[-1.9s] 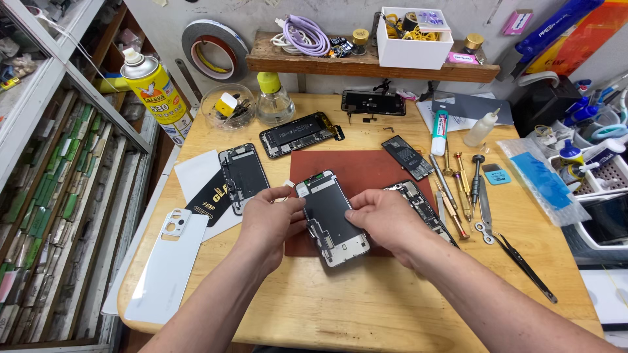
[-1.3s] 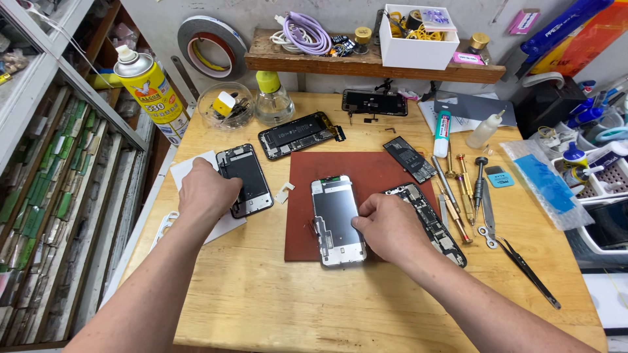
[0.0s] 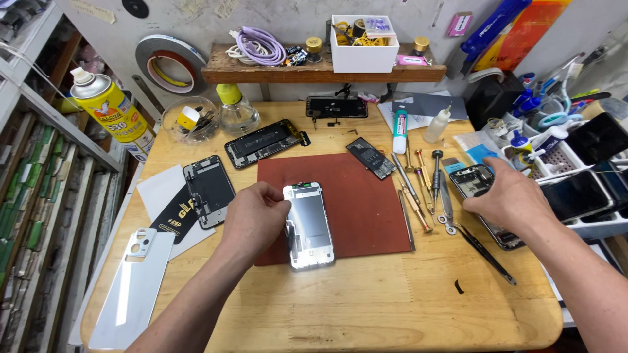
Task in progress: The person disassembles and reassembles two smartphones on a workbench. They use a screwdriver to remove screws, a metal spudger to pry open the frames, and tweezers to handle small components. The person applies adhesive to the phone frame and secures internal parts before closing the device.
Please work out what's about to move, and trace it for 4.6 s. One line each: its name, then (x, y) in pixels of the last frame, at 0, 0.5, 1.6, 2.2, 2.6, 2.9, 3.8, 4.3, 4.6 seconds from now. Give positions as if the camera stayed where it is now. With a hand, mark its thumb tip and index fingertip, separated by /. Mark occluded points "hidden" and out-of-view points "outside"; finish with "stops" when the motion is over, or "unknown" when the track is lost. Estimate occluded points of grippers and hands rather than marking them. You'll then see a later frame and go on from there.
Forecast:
phone screen assembly with green tab: (308, 225) (311, 228) (342, 222) (340, 211) stops
phone screen assembly with earpiece module: (210, 191) (210, 191) (210, 191) (210, 191) (204, 192) (204, 192) (285, 223) (292, 230) (299, 226)
small notched metal bracket: (251, 200) (251, 200) (293, 169) (317, 150) stops
left hand: (286, 204)/(279, 204) (289, 222)/(279, 207) (290, 166)/(287, 165) (205, 194)/(203, 194) (187, 201)/(189, 200) (195, 189)/(197, 196) (279, 240)/(266, 211) (290, 231)/(275, 193) (300, 221)/(289, 193)
right hand: (467, 206)/(490, 160) (339, 214)/(351, 189) (317, 182)/(327, 165) (326, 149)/(330, 141) (229, 194)/(236, 181) (226, 188)/(234, 183) (407, 189)/(411, 181) (423, 210)/(417, 194) (419, 226)/(420, 207)

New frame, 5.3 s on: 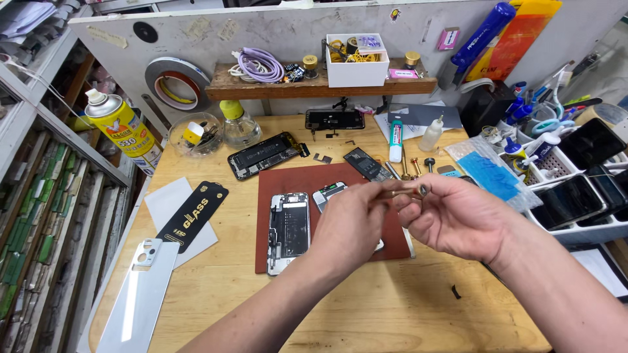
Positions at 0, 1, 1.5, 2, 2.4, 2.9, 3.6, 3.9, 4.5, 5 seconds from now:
phone screen assembly with earpiece module: (289, 232) (288, 230) (285, 232) (282, 212) (282, 212) (282, 212) (282, 212) (282, 212) (287, 230) (288, 230)
rose-gold precision screwdriver: (404, 192) (320, 162) (318, 162) (388, 165) (410, 206) stops
gold screwdriver with purple cap: (415, 192) (415, 192) (415, 192) (417, 188) (418, 185) (419, 183) (424, 159) (380, 173) (320, 171) (320, 172)
left hand: (384, 204)/(391, 184) (297, 203)/(281, 184) (303, 190)/(294, 175) (294, 194)/(285, 177) (302, 205)/(302, 198) (333, 224)/(333, 215) (378, 202)/(380, 180) (339, 211)/(336, 213) (304, 207)/(283, 194) (298, 204)/(283, 192)
right hand: (406, 181)/(395, 193) (322, 167)/(323, 137) (318, 172)/(319, 151) (387, 182)/(390, 164) (424, 196)/(429, 192) (421, 194)/(427, 190) (430, 163)/(430, 147) (373, 174)/(380, 165) (321, 173)/(323, 159) (320, 175)/(322, 161)

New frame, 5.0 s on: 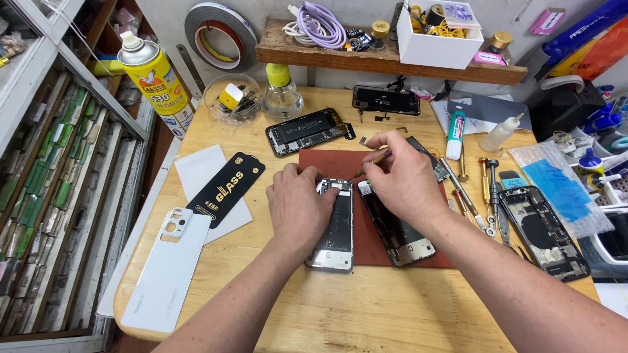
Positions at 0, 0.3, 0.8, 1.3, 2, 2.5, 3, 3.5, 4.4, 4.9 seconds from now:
gold screwdriver with purple cap: (373, 162) (355, 162) (356, 165) (357, 168) (356, 166) (361, 163) (372, 145) (390, 149) (385, 168) (384, 167)
left hand: (336, 192)/(320, 177) (336, 193)/(319, 177) (336, 192)/(317, 177) (336, 193)/(317, 178) (336, 193)/(317, 179) (334, 194)/(312, 177) (333, 166)/(332, 165) (308, 157)/(315, 152) (334, 200)/(319, 178) (334, 202)/(320, 178)
right hand: (368, 164)/(371, 148) (352, 163)/(354, 155) (343, 163)/(349, 154) (352, 161)/(351, 152) (357, 161)/(343, 152) (358, 156)/(354, 149) (366, 142)/(366, 136) (383, 145)/(381, 137) (372, 172)/(370, 160) (373, 170)/(369, 159)

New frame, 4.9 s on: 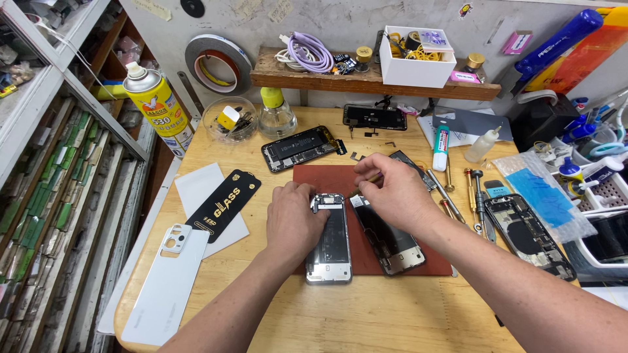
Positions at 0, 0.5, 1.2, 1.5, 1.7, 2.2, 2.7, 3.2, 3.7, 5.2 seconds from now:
gold screwdriver with purple cap: (371, 180) (371, 181) hidden hidden hidden hidden (347, 186) (357, 168) (361, 163) (334, 185)
left hand: (327, 215)/(313, 192) (328, 215)/(314, 193) (329, 215)/(314, 193) (329, 213)/(315, 194) (328, 217)/(319, 197) (330, 220)/(319, 199) (329, 219)/(319, 200) (322, 206)/(312, 192) (311, 179)/(310, 179) (328, 224)/(312, 198)
right hand: (362, 183)/(359, 173) (363, 184)/(359, 172) (341, 181)/(333, 175) (343, 185)/(338, 176) (343, 176)/(336, 172) (344, 175)/(335, 171) (352, 186)/(332, 178) (352, 167)/(349, 154) (357, 160)/(356, 148) (335, 184)/(326, 168)

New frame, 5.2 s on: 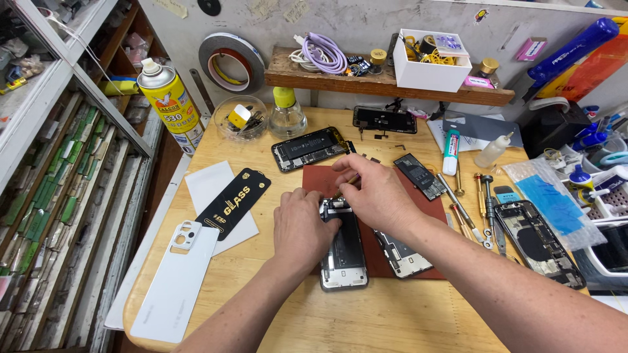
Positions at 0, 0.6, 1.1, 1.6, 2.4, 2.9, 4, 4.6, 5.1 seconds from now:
gold screwdriver with purple cap: (345, 185) hidden hidden hidden (339, 183) (370, 166) (426, 179) (374, 198) (373, 193)
left hand: (337, 225)/(321, 199) (338, 224)/(324, 200) (338, 222)/(323, 200) (337, 226)/(323, 201) (331, 205)/(316, 193) (325, 187)/(324, 185) (316, 177)/(320, 175) (328, 209)/(324, 194) (329, 209)/(324, 201)
right hand: (346, 184)/(337, 168) (321, 184)/(321, 183) (320, 184)/(312, 178) (321, 182)/(312, 179) (341, 179)/(330, 168) (361, 162)/(362, 150) (424, 170)/(426, 148) (358, 206)/(356, 182) (349, 206)/(347, 199)

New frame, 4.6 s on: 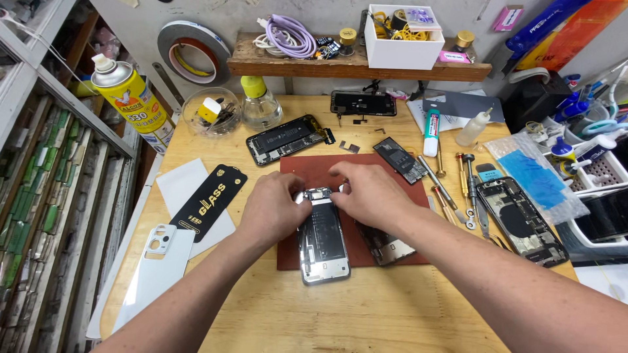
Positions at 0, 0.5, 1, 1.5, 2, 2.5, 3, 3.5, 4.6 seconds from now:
phone screen assembly with earpiece module: (322, 236) (318, 238) (318, 239) (316, 237) (316, 237) (316, 237) (316, 237) (316, 237) (334, 198)
gold screwdriver with purple cap: (344, 186) (344, 182) (344, 177) (343, 173) (444, 203) (449, 204) (453, 206) (458, 208) hidden
flat metal spudger: (433, 206) (433, 206) (433, 206) (433, 206) (433, 206) (447, 247) (432, 216) (339, 240) (444, 79)
left hand: (305, 201)/(300, 186) (306, 201)/(301, 193) (299, 198)/(301, 192) (297, 189)/(297, 184) (288, 192)/(288, 190) (289, 195)/(290, 193) (283, 190)/(281, 186) (285, 178)/(282, 186) (332, 149)/(336, 144)
right hand: (334, 195)/(331, 172) (325, 196)/(324, 189) (322, 202)/(320, 187) (345, 182)/(338, 162) (437, 212)/(439, 191) (441, 222)/(444, 215) (432, 219)/(440, 215) (341, 204)/(341, 214) (424, 74)/(418, 77)

